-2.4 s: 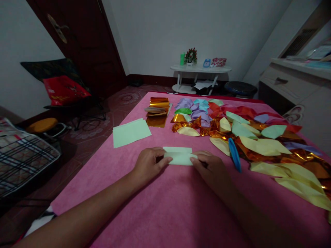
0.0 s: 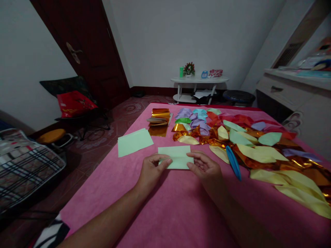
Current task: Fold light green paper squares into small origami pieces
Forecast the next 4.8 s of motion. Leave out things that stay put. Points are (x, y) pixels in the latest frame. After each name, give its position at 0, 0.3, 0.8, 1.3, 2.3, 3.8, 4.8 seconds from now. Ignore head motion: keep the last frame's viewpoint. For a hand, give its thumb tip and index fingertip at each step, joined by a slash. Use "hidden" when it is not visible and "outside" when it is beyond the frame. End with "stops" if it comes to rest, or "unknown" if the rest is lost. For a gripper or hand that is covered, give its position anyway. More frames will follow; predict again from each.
left hand: (171, 160)/(170, 160) (173, 161)/(172, 160) (172, 158)/(175, 165) (171, 159)/(176, 164) (169, 159)/(169, 168) (168, 160)/(165, 165) (176, 170)/(182, 169)
right hand: (188, 163)/(188, 156) (187, 165)/(186, 168) (191, 161)/(187, 169) (192, 160)/(197, 170) (192, 160)/(193, 165) (190, 162)/(195, 168) (188, 165)/(182, 167)

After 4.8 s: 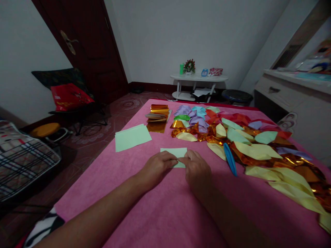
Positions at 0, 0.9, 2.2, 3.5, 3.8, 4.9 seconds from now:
light green folded paper: (175, 155) (173, 154) (180, 170) (179, 160) (174, 154) (176, 161)
left hand: (174, 165)/(180, 164) (172, 168)/(172, 165) (179, 165)/(176, 171) (172, 156)/(170, 145) (163, 151)/(166, 154) (176, 181)/(174, 159)
right hand: (186, 160)/(179, 163) (178, 163)/(174, 163) (194, 152)/(188, 151) (190, 154)/(190, 158) (185, 167)/(180, 174) (180, 176)/(177, 183)

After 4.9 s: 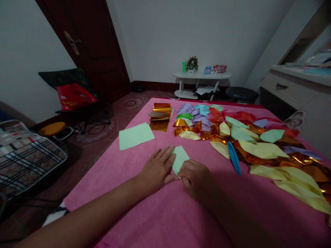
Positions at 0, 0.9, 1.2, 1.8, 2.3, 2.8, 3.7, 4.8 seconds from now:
light green folded paper: (179, 159) (180, 162) (180, 163) (181, 161) (181, 162) (181, 160) (181, 158) (187, 161)
left hand: (179, 179)/(177, 157) (174, 176)/(178, 176) (174, 176)/(180, 176) (178, 173)/(177, 175) (179, 172)/(175, 174) (179, 172)/(174, 173) (182, 172)/(181, 171) (180, 180)/(185, 178)
right hand: (183, 173)/(180, 180) (194, 180)/(185, 177) (193, 187)/(186, 185) (193, 187)/(187, 187) (193, 186)/(186, 186) (192, 185)/(182, 178) (199, 169)/(188, 162) (193, 175)/(189, 179)

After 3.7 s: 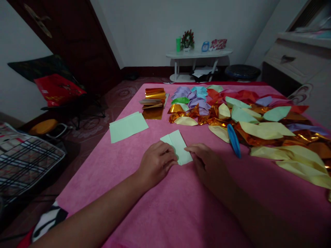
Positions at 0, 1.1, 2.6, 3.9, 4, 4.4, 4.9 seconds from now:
light green folded paper: (177, 147) (184, 150) stops
left hand: (179, 161)/(178, 160) (177, 169)/(182, 167) (178, 173)/(185, 168) (178, 170)/(181, 171) (178, 170)/(181, 170) (179, 173)/(184, 171) (181, 173)/(183, 171)
right hand: (197, 156)/(185, 151) (191, 164)/(186, 168) (186, 160)/(186, 158) (187, 160)/(185, 157) (187, 160)/(185, 157) (186, 160)/(185, 158) (186, 150)/(186, 140)

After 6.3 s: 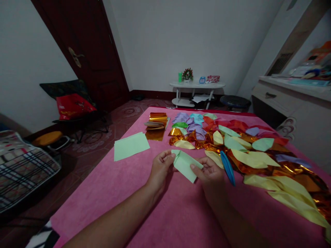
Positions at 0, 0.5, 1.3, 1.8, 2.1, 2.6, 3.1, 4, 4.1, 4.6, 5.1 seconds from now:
light green folded paper: (186, 165) (188, 184) (176, 189) (180, 194) (182, 186) (168, 190) (163, 187) (164, 186) (165, 182) (164, 178) (163, 177)
left hand: (177, 154)/(176, 154) (184, 167)/(178, 171) (185, 164)/(179, 171) (187, 168)/(183, 173) (183, 166)/(178, 167) (173, 168)/(169, 175) (168, 166)/(169, 171) (171, 173)/(171, 174) (169, 180)/(169, 182) (156, 200)/(166, 200) (159, 203)/(167, 194)
right hand: (191, 164)/(197, 166) (191, 164)/(190, 166) (183, 172)/(185, 180) (182, 172)/(188, 180) (185, 167)/(187, 171) (184, 173)/(178, 165) (175, 189)/(169, 190) (172, 187)/(172, 193) (172, 186)/(173, 193) (172, 184)/(173, 189) (172, 185)/(173, 188)

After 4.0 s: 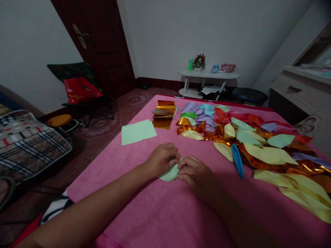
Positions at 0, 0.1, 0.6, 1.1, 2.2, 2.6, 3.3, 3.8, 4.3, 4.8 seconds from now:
light green folded paper: (171, 172) (173, 169) (171, 165) (171, 164) (172, 164) (173, 163) (175, 169) (179, 168) (180, 168) (179, 165)
left hand: (179, 161)/(179, 161) (177, 167)/(176, 168) (164, 183)/(173, 185) (167, 187)/(175, 180) (170, 187)/(171, 187) (166, 179)/(169, 184) (167, 159)/(180, 154) (172, 163)/(175, 164) (179, 183)/(178, 172) (176, 176)/(178, 173)
right hand: (180, 173)/(179, 179) (179, 173)/(180, 179) (179, 171)/(180, 175) (178, 172)/(180, 174) (178, 174)/(175, 179) (178, 184)/(171, 184) (190, 171)/(185, 175) (195, 171)/(185, 173) (196, 178)/(186, 170) (190, 174)/(187, 174)

